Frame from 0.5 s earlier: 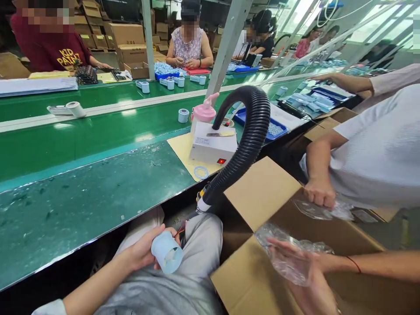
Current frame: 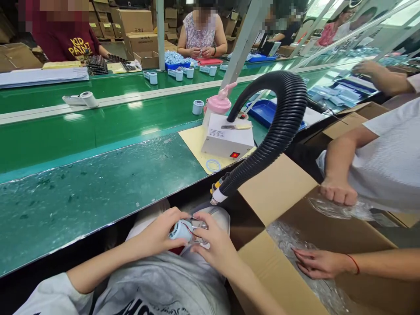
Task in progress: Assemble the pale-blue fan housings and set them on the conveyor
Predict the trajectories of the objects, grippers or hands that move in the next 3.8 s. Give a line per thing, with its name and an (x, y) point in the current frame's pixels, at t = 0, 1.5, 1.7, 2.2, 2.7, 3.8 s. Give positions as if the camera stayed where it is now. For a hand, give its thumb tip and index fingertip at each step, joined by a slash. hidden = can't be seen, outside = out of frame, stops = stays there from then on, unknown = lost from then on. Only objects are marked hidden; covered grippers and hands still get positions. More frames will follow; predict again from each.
pale-blue fan housing: (182, 231) (190, 245) (189, 246) (189, 249) (187, 243) (172, 226)
clear plastic cover: (199, 234) (210, 247) (206, 248) (206, 253) (203, 246) hidden
left hand: (186, 243)/(191, 221) (185, 274)/(198, 228) (185, 272)/(199, 229) (183, 276)/(198, 232) (185, 263)/(192, 227) (167, 217)/(172, 203)
right hand: (190, 242)/(191, 240) (201, 258)/(198, 232) (203, 248)/(199, 234) (205, 229)/(199, 243) (212, 231)/(186, 241) (230, 234)/(214, 228)

